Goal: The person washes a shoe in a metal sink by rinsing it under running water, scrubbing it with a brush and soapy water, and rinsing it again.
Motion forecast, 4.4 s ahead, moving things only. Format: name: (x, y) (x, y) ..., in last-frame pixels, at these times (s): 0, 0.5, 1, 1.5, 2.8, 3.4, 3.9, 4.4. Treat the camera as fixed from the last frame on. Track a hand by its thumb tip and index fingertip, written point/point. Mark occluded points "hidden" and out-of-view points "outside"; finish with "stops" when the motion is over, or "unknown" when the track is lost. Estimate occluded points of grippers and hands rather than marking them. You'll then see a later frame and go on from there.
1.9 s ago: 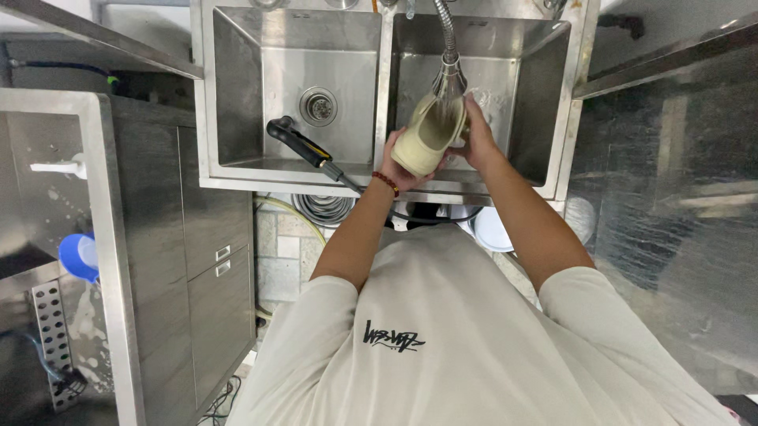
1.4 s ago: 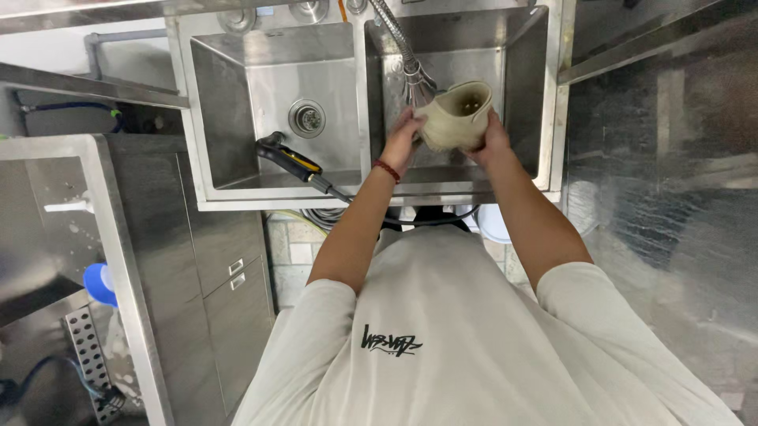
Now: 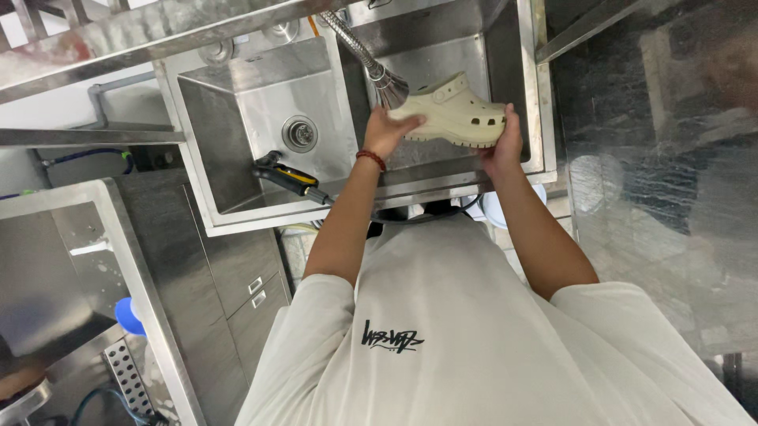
cream platform clog: (450, 116) (456, 119) (459, 117) (438, 126) (398, 128) (383, 125) (378, 128) (345, 148)
left hand: (422, 116)/(395, 104) (405, 105)/(396, 116) (393, 95)/(395, 91) (393, 110)/(390, 96) (393, 159)/(372, 117) (385, 144)/(367, 113) (377, 155)/(354, 126) (330, 167)/(298, 148)
right hand: (512, 105)/(488, 105) (516, 111)/(498, 110) (527, 115)/(509, 110) (490, 128)/(496, 114) (410, 114)/(400, 120) (409, 103)/(406, 88) (410, 96)/(404, 92) (402, 90)/(396, 85)

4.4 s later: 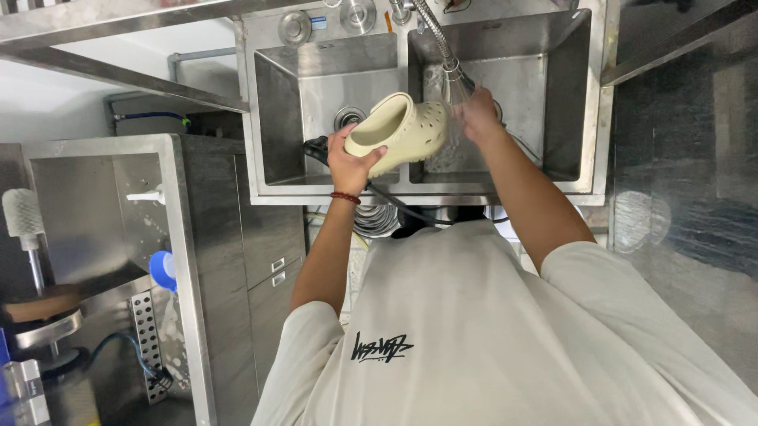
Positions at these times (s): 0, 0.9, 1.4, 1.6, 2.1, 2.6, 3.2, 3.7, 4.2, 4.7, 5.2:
cream platform clog: (400, 133) (419, 132) (435, 126) (452, 125) (484, 113) (487, 108) (490, 110) (497, 114) (456, 122) (435, 114) (437, 124)
flexible chrome faucet with spray head: (456, 79) (430, 63) (441, 65) stops
left hand: (383, 148)/(357, 125) (390, 142)/(377, 133) (396, 136)/(394, 125) (408, 126)/(406, 113) (424, 98)/(434, 95) (427, 91)/(440, 93) (427, 87)/(431, 86) (438, 97)/(442, 92) (432, 118)/(433, 104) (434, 111)/(420, 81) (443, 104)/(419, 67)
right hand: (460, 91)/(455, 86) (412, 63)/(420, 61) (482, 105)/(488, 85) (504, 102)/(506, 88) (553, 102)/(543, 91) (553, 113)/(535, 108) (554, 131)/(555, 109) (505, 145)/(552, 112) (453, 140)/(478, 68) (445, 129)/(446, 76) (449, 121)/(443, 84)

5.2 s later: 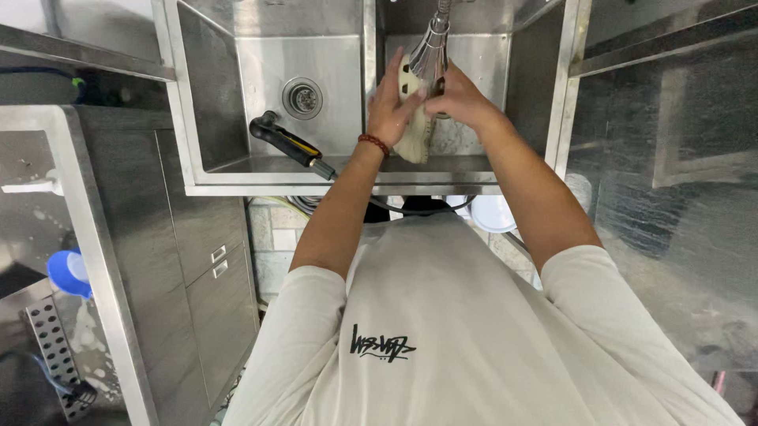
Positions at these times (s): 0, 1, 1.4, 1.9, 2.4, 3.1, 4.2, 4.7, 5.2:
cream platform clog: (416, 112) (430, 110) (424, 107) (418, 103) (347, 113) (279, 105) (216, 129) (139, 188) outside
black pressure spray gun: (287, 142) (287, 142) (287, 142) (287, 142) (287, 142) (287, 142) (287, 142) (287, 142) (270, 155)
left hand: (425, 91)/(398, 46) (405, 64)/(408, 53) (384, 72)/(405, 69) (340, 84)/(363, 70) (257, 108)/(279, 89) (186, 131)/(200, 105) (134, 167)/(127, 143) (85, 201)/(79, 193) outside
right hand: (430, 110)/(422, 66) (424, 140)/(451, 68) (421, 151)/(454, 77) (449, 143)/(488, 86) (431, 77)/(423, 81) (402, 95)/(406, 96) outside (332, 158)/(327, 126) (292, 182)/(304, 167)

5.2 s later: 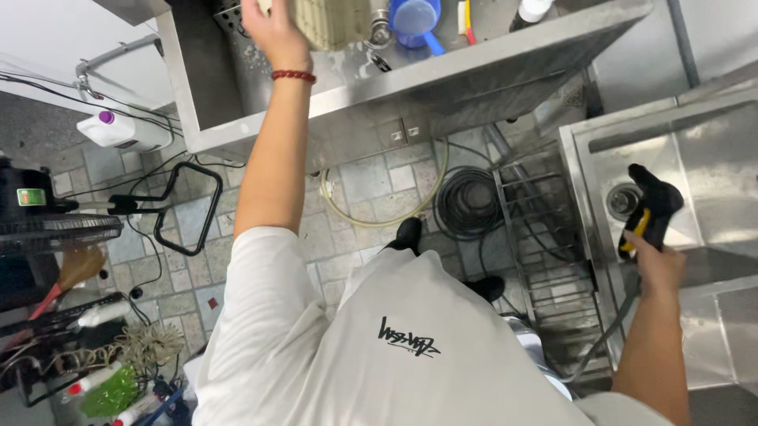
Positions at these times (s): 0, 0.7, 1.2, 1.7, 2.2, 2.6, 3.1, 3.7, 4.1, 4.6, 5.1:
cream platform clog: (329, 20) (262, 58) (282, 45) (280, 53) (286, 57) (282, 57) (285, 60) (294, 54) (303, 50) (308, 47) (306, 57)
black pressure spray gun: (650, 213) (358, 121) (337, 87) (328, 90) (317, 64) (310, 76) (306, 75) (302, 66) (332, 79) (330, 73) (325, 78)
left hand: outside (236, 37)/(234, 47) (259, 27)/(256, 33) (259, 34)/(257, 32) (253, 41)/(259, 37) (258, 35)/(264, 35) (262, 38)/(267, 38) (272, 27)/(275, 28) (280, 25)/(284, 19) (293, 29)/(294, 17) (290, 32)/(294, 24)
right hand: (627, 238)/(636, 244) (392, 156)/(392, 137) (369, 120)/(368, 103) (364, 119)/(361, 103) (343, 107)/(335, 66) (341, 118)/(330, 75) (339, 115)/(326, 72) (334, 108)/(320, 61) (359, 120)/(351, 75) (361, 115)/(351, 73) (355, 117)/(343, 73)

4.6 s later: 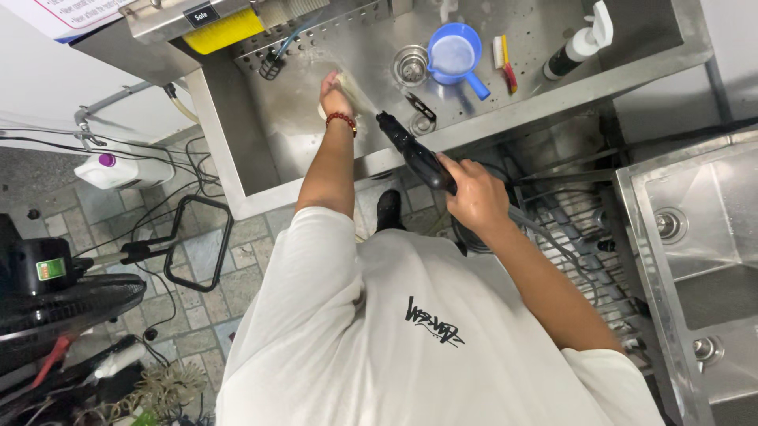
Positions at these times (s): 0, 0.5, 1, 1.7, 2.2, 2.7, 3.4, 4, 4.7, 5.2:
cream platform clog: (349, 95) (350, 107) (328, 111) (323, 103) (323, 103) (323, 107) (321, 100) (323, 100) (323, 100) (320, 107)
black pressure spray gun: (417, 154) (410, 158) (383, 164) (362, 139) (361, 131) (387, 153) (366, 138) (362, 129) (365, 136) (381, 133)
left hand: (334, 78)/(334, 65) (333, 83)/(336, 74) (293, 108)/(297, 104) (283, 90)/(290, 90) (288, 91)/(294, 90) (287, 93)/(282, 88) (284, 76)/(280, 77) (288, 82)/(282, 79) (291, 89)/(286, 86) (291, 98)/(281, 96)
right hand: (450, 194)/(440, 153) (442, 196)/(431, 154) (414, 198)/(403, 160) (396, 169)/(383, 135) (396, 163)/(382, 128) (416, 185)/(406, 150) (399, 168)/(388, 135) (393, 161)/(384, 126) (397, 168)/(384, 134) (411, 165)/(400, 132)

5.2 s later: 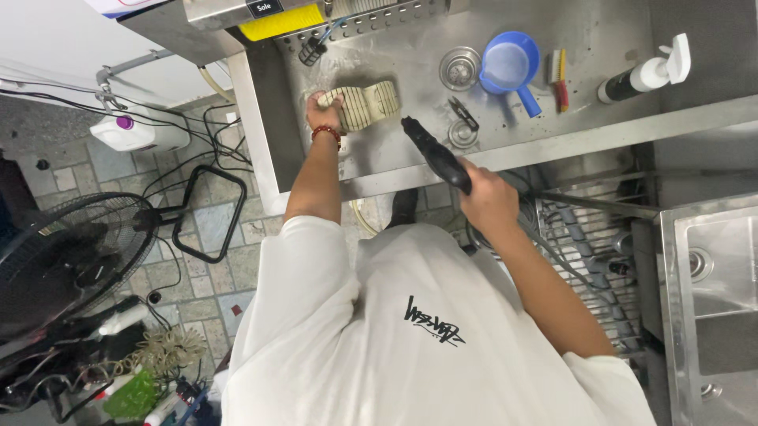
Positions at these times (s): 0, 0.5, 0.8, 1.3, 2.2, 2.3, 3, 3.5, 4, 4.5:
cream platform clog: (361, 105) (340, 106) (326, 104) (317, 119) (346, 135) stops
black pressure spray gun: (437, 155) (476, 157) (473, 138) (442, 136) (421, 140) (410, 147) (396, 153) (394, 156) (411, 151) (406, 143)
left hand: (333, 93)/(322, 89) (297, 111)/(294, 102) (280, 116)/(274, 101) (296, 121)/(280, 116) (324, 128)/(301, 131) (321, 131)/(301, 133) (324, 128)/(304, 135) (323, 131)/(304, 137) (327, 124)/(298, 134) (329, 121)/(299, 130)
right hand: (463, 192)/(458, 157) (483, 201)/(498, 181) (479, 180)/(490, 159) (461, 167)/(463, 140) (445, 160)/(439, 132) (437, 164)/(427, 136) (422, 168)/(411, 144) (420, 170)/(410, 147) (441, 166)/(430, 149) (441, 158)/(422, 137)

